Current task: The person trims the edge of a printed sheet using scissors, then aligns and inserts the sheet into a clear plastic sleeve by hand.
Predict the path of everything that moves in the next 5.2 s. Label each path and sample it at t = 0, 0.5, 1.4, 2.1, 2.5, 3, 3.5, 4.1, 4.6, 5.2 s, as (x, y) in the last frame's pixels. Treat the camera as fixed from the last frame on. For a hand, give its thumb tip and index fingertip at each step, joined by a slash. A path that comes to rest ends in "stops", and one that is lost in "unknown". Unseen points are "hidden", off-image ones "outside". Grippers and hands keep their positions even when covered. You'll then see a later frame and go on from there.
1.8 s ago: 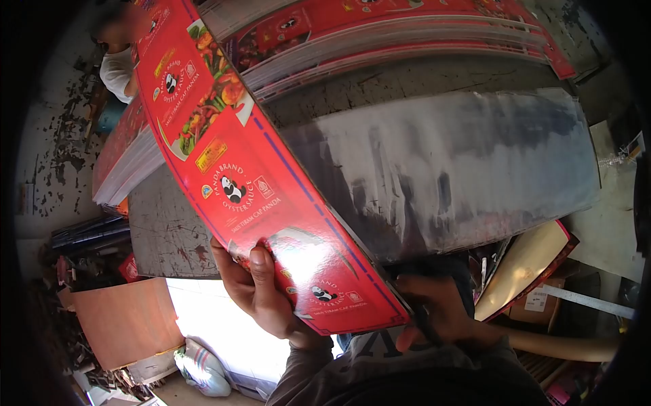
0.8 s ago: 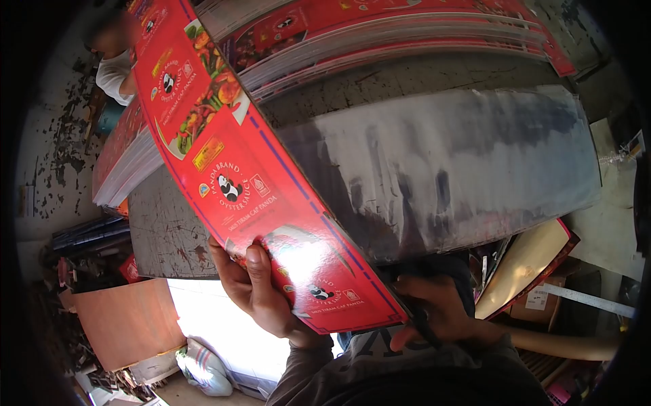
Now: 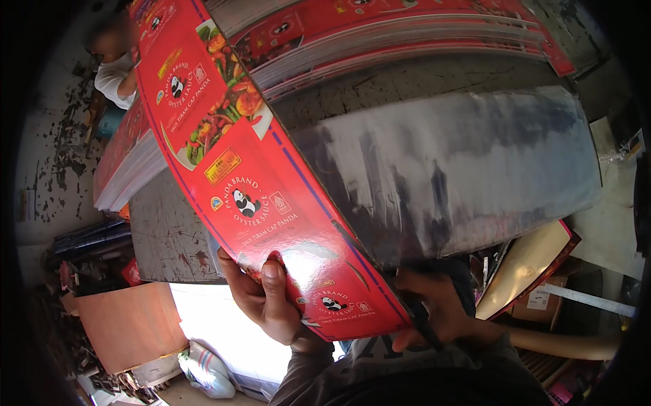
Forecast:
red printed oyster sauce sheet: (232, 167) (228, 168) (241, 171) (249, 176) (242, 177) (262, 176) (233, 184) (211, 222) (206, 239) (210, 231)
black-handled scissors: (407, 304) (402, 303) (410, 303) (412, 296) (410, 293) (417, 295) (423, 297) (423, 318) (421, 329) (418, 320)
left hand: (271, 260)/(236, 232) (265, 259)/(229, 233) (287, 270)/(242, 242) (305, 300)/(256, 262) (301, 300)/(254, 264) (324, 313)/(278, 275) (300, 327)/(255, 263) (265, 294)/(225, 264) (256, 308)/(223, 277) (275, 312)/(229, 274)
right hand: (384, 351)/(383, 289) (383, 350)/(386, 289) (388, 351)/(391, 289) (392, 354)/(392, 293) (388, 347)/(395, 288) (396, 353)/(400, 294) (405, 343)/(405, 290) (410, 355)/(408, 308) (410, 373)/(404, 322) (404, 365)/(400, 309)

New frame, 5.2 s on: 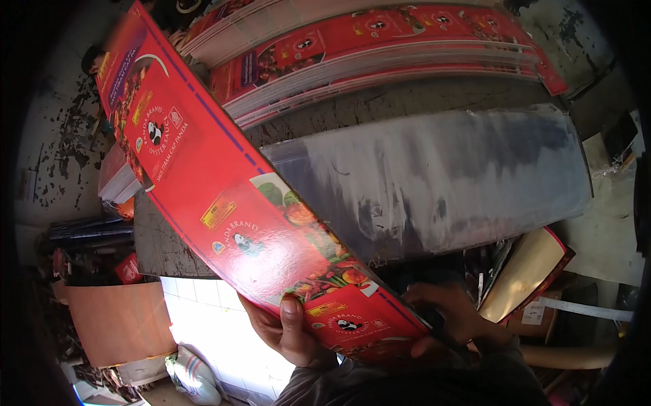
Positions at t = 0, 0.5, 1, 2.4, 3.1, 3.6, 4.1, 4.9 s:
red printed oyster sauce sheet: (229, 218) (227, 218) (231, 220) (233, 210) (259, 206) (253, 207) (245, 209) (244, 217)
black-handled scissors: (420, 315) (423, 315) (422, 313) (423, 297) (428, 287) (423, 283) (417, 290) (419, 297)
left hand: (288, 297)/(240, 264) (285, 297)/(239, 270) (298, 308)/(251, 276) (313, 308)/(262, 275) (336, 308)/(284, 269) (334, 311)/(284, 270) (271, 279)/(263, 247) (272, 277)/(268, 247)
right hand: (406, 359)/(402, 305) (406, 354)/(408, 308) (404, 353)/(401, 304) (402, 339)/(402, 284) (408, 324)/(413, 275) (406, 334)/(409, 282) (399, 332)/(398, 284) (408, 348)/(401, 291)

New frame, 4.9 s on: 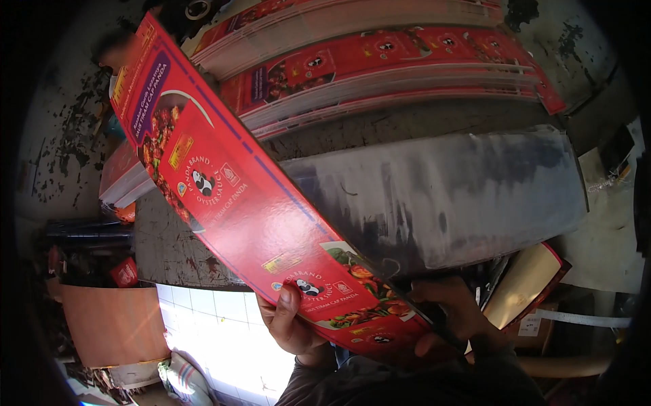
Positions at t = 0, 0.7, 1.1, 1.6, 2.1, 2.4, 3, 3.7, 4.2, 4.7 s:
red printed oyster sauce sheet: (254, 231) (258, 231) (274, 223) (272, 222) (279, 221) (279, 221) (279, 221) (270, 218) (257, 236) (280, 300)
black-handled scissors: (420, 311) (422, 312) (427, 305) (426, 301) (429, 298) (429, 296) (431, 301) (430, 301) (441, 314) (445, 331)
left hand: (281, 290)/(276, 261) (292, 301)/(276, 263) (314, 305)/(294, 263) (318, 310)/(298, 268) (326, 317)/(305, 273) (325, 317)/(304, 274) (328, 321)/(311, 279) (320, 317)/(305, 278) (306, 307)/(297, 271) (325, 355)/(324, 310)
right hand: (410, 359)/(403, 305) (406, 346)/(403, 298) (414, 356)/(410, 302) (408, 346)/(412, 285) (411, 347)/(414, 296) (411, 345)/(415, 293) (426, 365)/(415, 299) (429, 361)/(420, 287) (444, 368)/(428, 310) (444, 367)/(425, 325)

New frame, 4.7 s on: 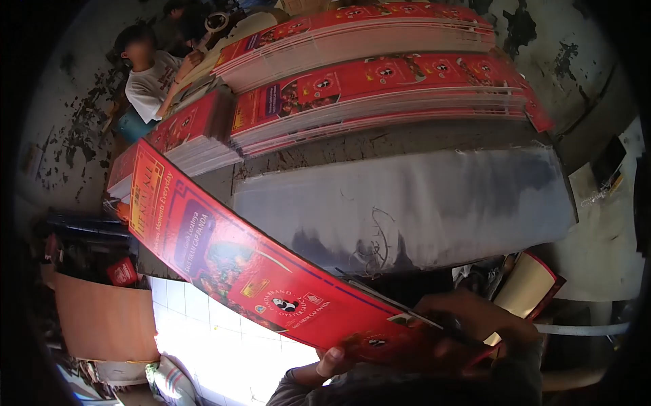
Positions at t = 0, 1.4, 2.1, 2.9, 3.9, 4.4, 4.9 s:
black-handled scissors: (432, 324) (412, 320) (424, 321) (426, 315) (429, 310) (423, 304) (424, 305)
right hand: (432, 358)/(414, 319) (415, 348)/(406, 313) (438, 358)/(416, 317) (433, 335)/(422, 306) (438, 350)/(413, 306) (425, 331)/(412, 295) (426, 335)/(413, 298)

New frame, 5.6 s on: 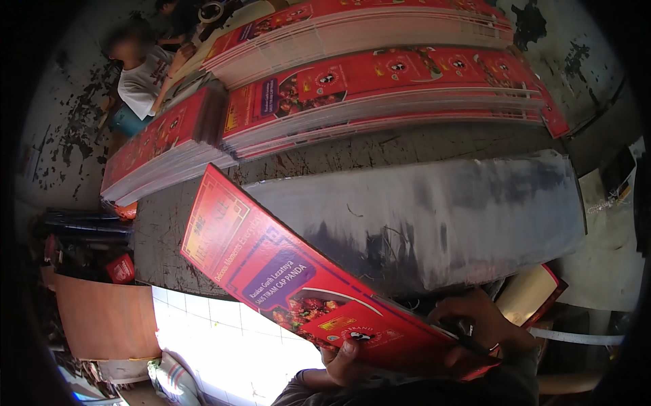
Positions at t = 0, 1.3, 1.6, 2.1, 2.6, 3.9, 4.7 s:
red printed oyster sauce sheet: hidden hidden hidden hidden (325, 310) (350, 314) (345, 319)
black-handled scissors: (437, 329) (429, 328) (427, 326) (433, 307) (430, 333) (428, 320) (429, 321)
right hand: (440, 369)/(431, 324) (431, 372)/(415, 324) (424, 357)/(415, 323) (448, 372)/(432, 323) (432, 383)/(414, 329) (428, 372)/(422, 320) (442, 380)/(429, 329)

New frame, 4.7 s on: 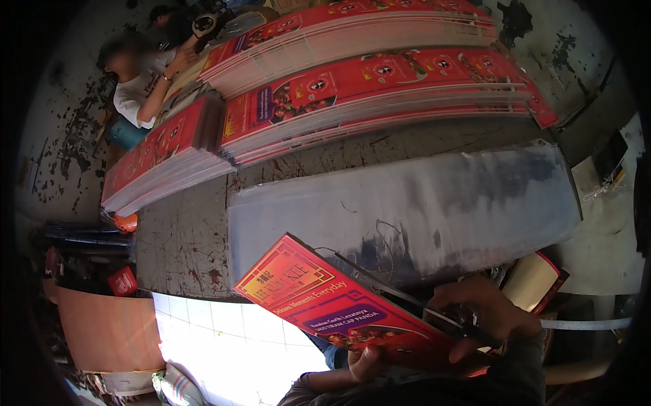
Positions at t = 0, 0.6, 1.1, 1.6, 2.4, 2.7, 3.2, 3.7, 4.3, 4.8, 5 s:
red printed oyster sauce sheet: (346, 315) (368, 322) (370, 315) (356, 307) (327, 327) (311, 340) (318, 333) (337, 337) (335, 337) (339, 341) (337, 328)
black-handled scissors: (427, 310) (421, 301) (451, 260) (447, 194) (453, 201) stops
left hand: (372, 347)/(395, 320) (383, 344)/(408, 320) (366, 339)/(396, 315) (334, 323)/(360, 298) (263, 326)/(282, 296) (227, 332)/(234, 321) (210, 327)/(216, 308) (182, 311)/(183, 293) (185, 321)/(180, 320) (185, 321)/(181, 321) (184, 318)/(183, 309)
right hand: (444, 366)/(427, 317) (428, 349)/(423, 305) (451, 320)/(458, 263) (482, 234)/(473, 196) (371, 343)/(354, 309) (422, 351)/(399, 327) (440, 339)/(422, 321) (478, 329)/(472, 313) (480, 321)/(474, 307) (479, 326)/(473, 315) (483, 308)/(483, 291)

